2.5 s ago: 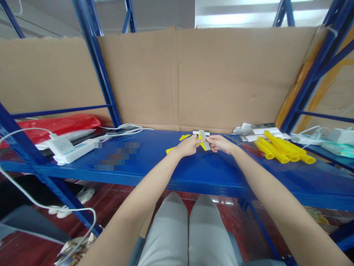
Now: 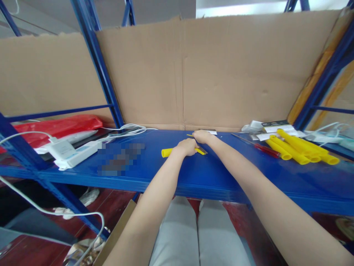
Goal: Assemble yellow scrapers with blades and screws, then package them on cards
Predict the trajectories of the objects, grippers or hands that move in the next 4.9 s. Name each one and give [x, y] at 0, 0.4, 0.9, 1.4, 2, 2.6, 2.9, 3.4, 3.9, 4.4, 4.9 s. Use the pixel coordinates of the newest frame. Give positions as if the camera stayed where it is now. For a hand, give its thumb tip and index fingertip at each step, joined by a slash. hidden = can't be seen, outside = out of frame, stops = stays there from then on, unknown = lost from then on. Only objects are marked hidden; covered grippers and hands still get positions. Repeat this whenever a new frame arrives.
yellow scraper handle: [170, 152] [172, 151] [172, 150] [172, 150] [172, 149] [173, 150] [173, 149] [172, 150] [172, 150] [179, 147] [181, 149]
yellow clamp plate: [191, 136] [199, 128] [213, 138] [212, 143] [205, 145] [205, 146] [205, 146] [204, 147] [205, 149] [210, 143] [213, 146]
left hand: [195, 151]/[199, 149] [198, 151]/[202, 148] [197, 150]/[203, 148] [198, 150]/[203, 147] [198, 150]/[198, 146] [198, 150]/[199, 147] [198, 151]/[197, 147] [198, 150]/[197, 147] [198, 150]/[197, 148] [203, 144]/[204, 145] [205, 147]/[208, 148]
right hand: [196, 138]/[194, 139] [204, 129]/[202, 131] [212, 136]/[211, 139] [210, 141]/[212, 142] [202, 143]/[206, 144] [204, 145]/[205, 146] [203, 144]/[206, 146] [203, 145]/[205, 147] [201, 145]/[205, 148] [207, 140]/[210, 142] [207, 144]/[214, 144]

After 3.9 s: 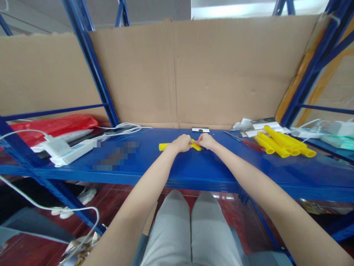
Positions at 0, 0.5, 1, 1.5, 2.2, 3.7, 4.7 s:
yellow scraper handle: [166, 147] [173, 144] [174, 146] [173, 146] [169, 146] stops
yellow clamp plate: [196, 146] [201, 140] [203, 142] [203, 140] [197, 140] [200, 145] [199, 146]
left hand: [191, 146]/[190, 145] [195, 141]/[197, 142] [198, 144]/[200, 145] [196, 141]/[199, 142] [192, 141]/[195, 139] [194, 148]/[199, 144] [193, 147]/[197, 146]
right hand: [194, 142]/[198, 144] [200, 137]/[202, 139] [199, 141]/[206, 141] [199, 138]/[204, 139] [213, 134]/[212, 135] [206, 142]/[205, 144] [206, 139]/[198, 141]

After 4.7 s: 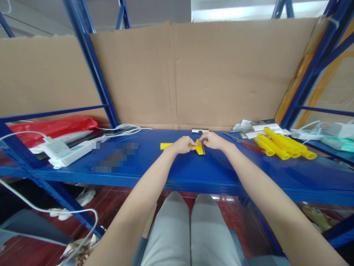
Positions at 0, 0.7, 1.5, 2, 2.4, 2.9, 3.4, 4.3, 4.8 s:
yellow scraper handle: [169, 146] [169, 146] [166, 146] [163, 145] [169, 142] [169, 143] [172, 143] [180, 116] [183, 136]
yellow clamp plate: [199, 148] [199, 148] [199, 149] [198, 147] [198, 144] [199, 144] [200, 142] [184, 110] [187, 126]
metal scraper blade: [203, 148] [203, 149] [203, 149] [203, 147] [202, 145] hidden hidden [186, 104] hidden
left hand: [193, 149]/[197, 148] [194, 149]/[198, 148] [194, 150]/[200, 147] [193, 149]/[198, 145] [192, 146]/[196, 144] [193, 146]/[199, 140] [193, 144]/[200, 136] [185, 114]/[187, 115] unknown
right hand: [206, 141]/[197, 143] [206, 140]/[196, 142] [204, 140]/[198, 146] [205, 139]/[197, 145] [199, 136]/[198, 135] [197, 144]/[196, 142] [198, 143]/[196, 141] [212, 134]/[211, 132] [209, 140]/[206, 136]

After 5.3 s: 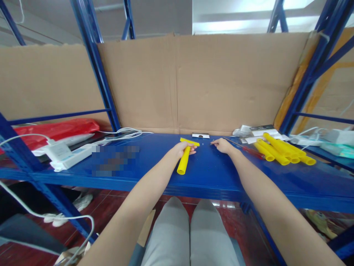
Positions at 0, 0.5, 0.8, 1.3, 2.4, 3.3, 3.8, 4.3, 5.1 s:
right hand: [215, 144]/[208, 144] [211, 145]/[210, 145] [210, 145]/[208, 146] [200, 141]/[202, 142] [198, 144]/[200, 145] [198, 144]/[200, 145] [198, 145]/[199, 140] [197, 141]/[194, 138] [242, 140]/[246, 137]

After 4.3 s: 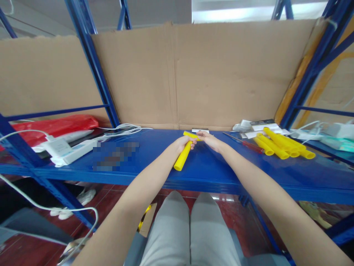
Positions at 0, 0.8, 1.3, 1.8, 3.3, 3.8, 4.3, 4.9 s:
yellow scraper handle: [184, 153] [184, 153] [183, 153] [182, 153] hidden hidden [182, 151] [176, 145]
yellow clamp plate: [192, 136] [191, 135] [190, 136] [188, 137] hidden hidden [183, 132] [176, 121]
red-handled screwdriver: [243, 143] [243, 143] [240, 142] hidden [224, 134] [223, 131] [218, 124] [214, 123]
right hand: [197, 137]/[194, 133] [241, 135]/[246, 132] [238, 137]/[245, 136] unknown

